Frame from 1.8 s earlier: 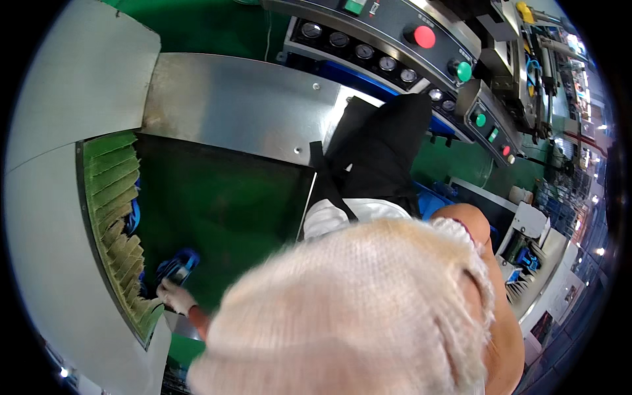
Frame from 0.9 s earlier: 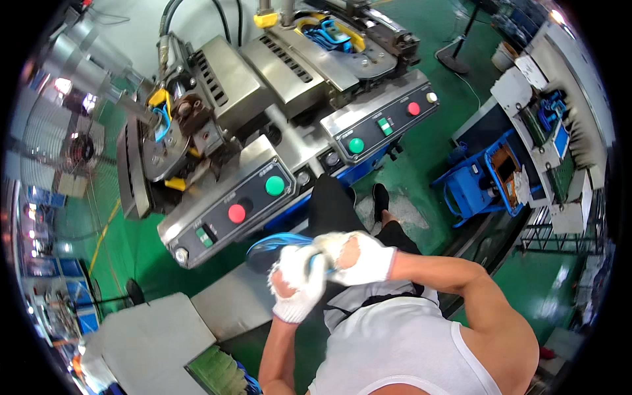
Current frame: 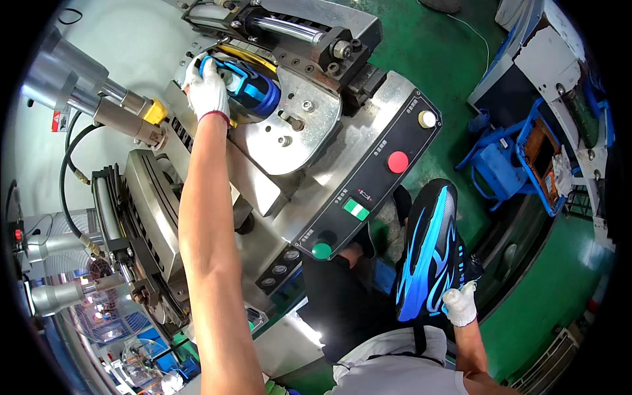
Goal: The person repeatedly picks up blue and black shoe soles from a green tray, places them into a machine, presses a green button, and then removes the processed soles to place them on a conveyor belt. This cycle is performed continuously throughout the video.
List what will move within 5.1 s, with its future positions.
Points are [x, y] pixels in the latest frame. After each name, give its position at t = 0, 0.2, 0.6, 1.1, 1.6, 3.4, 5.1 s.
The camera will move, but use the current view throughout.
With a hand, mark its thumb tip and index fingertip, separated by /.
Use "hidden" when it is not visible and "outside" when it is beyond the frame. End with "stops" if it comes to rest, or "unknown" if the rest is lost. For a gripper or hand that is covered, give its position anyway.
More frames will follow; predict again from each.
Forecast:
blue and black sneaker: [432, 253] [440, 248] [309, 89] [241, 83] [193, 63] stops
blue and black sneaker: [242, 85] [212, 85] [320, 325] [328, 317] [331, 317] hidden hidden
blue and black sneaker: outside outside outside outside outside outside [329, 370]
left hand: [210, 59]/[204, 55] [163, 80]/[156, 70] [311, 345]/[314, 341] [330, 348]/[336, 338] [339, 341]/[338, 331] [350, 330]/[347, 324] [336, 373]/[328, 381]
right hand: [442, 290]/[448, 292] [448, 280]/[456, 288] [362, 121]/[375, 94] [240, 83]/[257, 59] [252, 233]/[231, 182] unknown

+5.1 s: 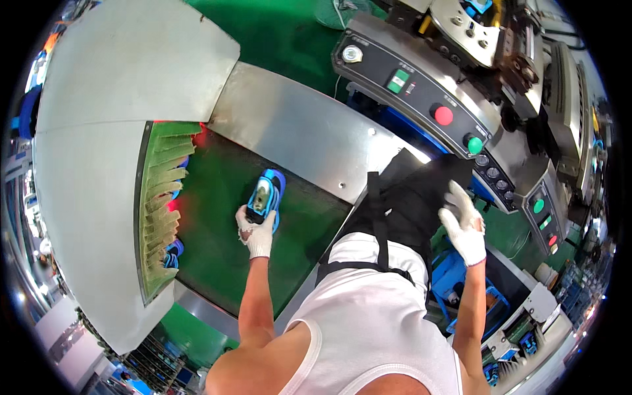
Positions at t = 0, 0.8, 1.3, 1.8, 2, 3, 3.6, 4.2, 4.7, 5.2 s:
blue and black sneaker: [265, 198] [488, 209] [480, 223] [550, 96] [515, 7] outside stops
blue and black sneaker: [478, 7] [478, 7] outside [318, 58] [280, 119] [282, 140] [426, 207] [519, 343] [510, 355] hidden
left hand: [272, 212]/[246, 205] [497, 21]/outside outside [294, 82]/[282, 49] [273, 135]/[260, 112] [285, 161]/[264, 131] [417, 180]/[418, 175] [477, 334]/[495, 338] [413, 211]/[424, 199] [240, 222]/[228, 220]
right hand: [443, 214]/[453, 186] [471, 246]/[461, 202] [462, 265]/[466, 230] [540, 133]/[535, 124] [522, 13]/[521, 12] [455, 1]/outside [403, 248]/[440, 196] [510, 332]/[508, 334] [515, 330]/[521, 334] [463, 233]/[478, 225]

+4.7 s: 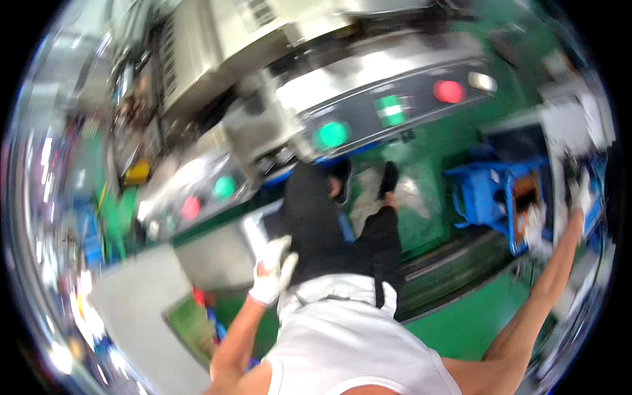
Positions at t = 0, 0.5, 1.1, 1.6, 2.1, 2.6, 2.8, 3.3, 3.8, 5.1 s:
blue and black sneaker: outside outside outside outside outside outside outside outside outside [275, 238]
blue and black sneaker: [591, 197] hidden hidden hidden [595, 164] stops
blue and black sneaker: hidden [249, 376] [266, 374] [249, 359] [225, 333] [267, 264] [414, 234] [429, 202] [448, 159] outside
left hand: [291, 259]/[287, 246] [263, 332]/[257, 335] [259, 379]/[264, 383] [254, 368]/[256, 368] [229, 332]/[227, 333] [309, 269]/[296, 245] [334, 78]/[313, 25] outside [270, 18]/[275, 8] [296, 249]/[305, 237]
right hand: [570, 169]/[581, 161] [392, 195]/[400, 168] [412, 154]/[413, 128] [405, 191]/[405, 166] [270, 286]/[251, 259] [319, 263]/[329, 226] [406, 253]/[421, 222] [418, 243]/[421, 250] [442, 197]/[456, 178] [303, 146]/[309, 102]

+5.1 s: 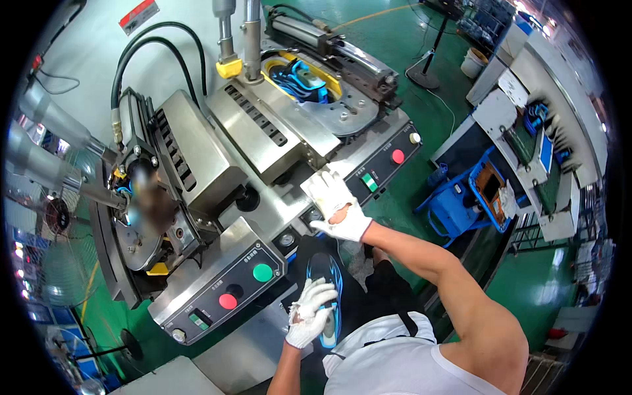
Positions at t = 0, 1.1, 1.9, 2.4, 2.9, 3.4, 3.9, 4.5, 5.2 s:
blue and black sneaker: [323, 294] [561, 205] hidden hidden hidden [565, 164] stops
blue and black sneaker: [122, 193] [122, 193] [122, 193] [122, 193] [122, 193] [122, 193] [164, 208] [159, 332] [257, 361]
blue and black sneaker: outside outside outside outside outside [245, 365] [339, 288] [318, 264] [331, 264]
left hand: [331, 309]/[336, 296] [439, 286]/[448, 265] [302, 340]/[300, 340] outside outside [265, 354]/[242, 336] [164, 192]/[147, 185] [170, 353]/[146, 349] [186, 314]/[164, 307]
right hand: [310, 222]/[307, 184] [548, 215]/[555, 218] [490, 210]/[490, 203] [403, 221]/[399, 205] [332, 293]/[314, 275] [289, 355]/[266, 335] [376, 315]/[353, 277] [370, 294]/[360, 272] [378, 298]/[365, 251]

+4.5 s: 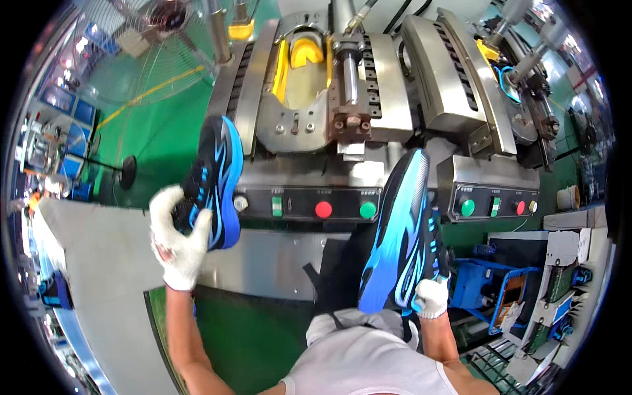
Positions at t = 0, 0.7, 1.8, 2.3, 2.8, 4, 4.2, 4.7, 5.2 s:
blue and black sneaker: [214, 183] [259, 273] [259, 273] [259, 273] [260, 263] [344, 288] [453, 293] [564, 294] hidden
blue and black sneaker: [405, 235] [411, 243] [407, 241] [394, 176] [313, 72] [366, 73] stops
left hand: [202, 212]/[180, 190] [255, 187]/[240, 163] [303, 44]/[290, 37] [234, 242]/[223, 224] [275, 283]/[264, 273] [331, 276]/[330, 272] [455, 296]/[464, 287] [445, 316]/[465, 304] [356, 286]/[354, 274]
right hand: [413, 290]/[417, 267] [412, 298]/[433, 254] [416, 290]/[421, 252] [413, 240]/[406, 233] [302, 64]/[311, 61] [357, 325]/[364, 271] [412, 320]/[449, 291] [564, 290]/[559, 302] [547, 267]/[546, 271]

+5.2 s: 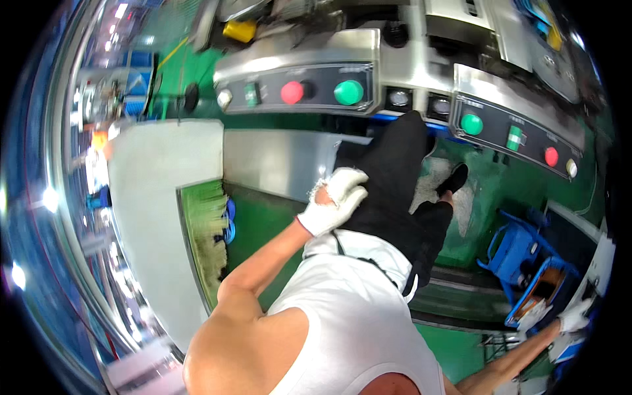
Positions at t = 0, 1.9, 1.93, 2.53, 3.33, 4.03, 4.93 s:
blue and black sneaker: [536, 18] [536, 18] [536, 18] [514, 0] [384, 186] [379, 176] [501, 283]
blue and black sneaker: hidden [463, 240] [479, 238] [507, 240] hidden outside hidden
left hand: [360, 194]/[360, 180] [459, 171]/[495, 137] [488, 152]/[528, 118] unknown
right hand: [586, 281]/[584, 285] [430, 231]/[456, 198] [446, 239]/[468, 207] [472, 267]/[471, 268] unknown

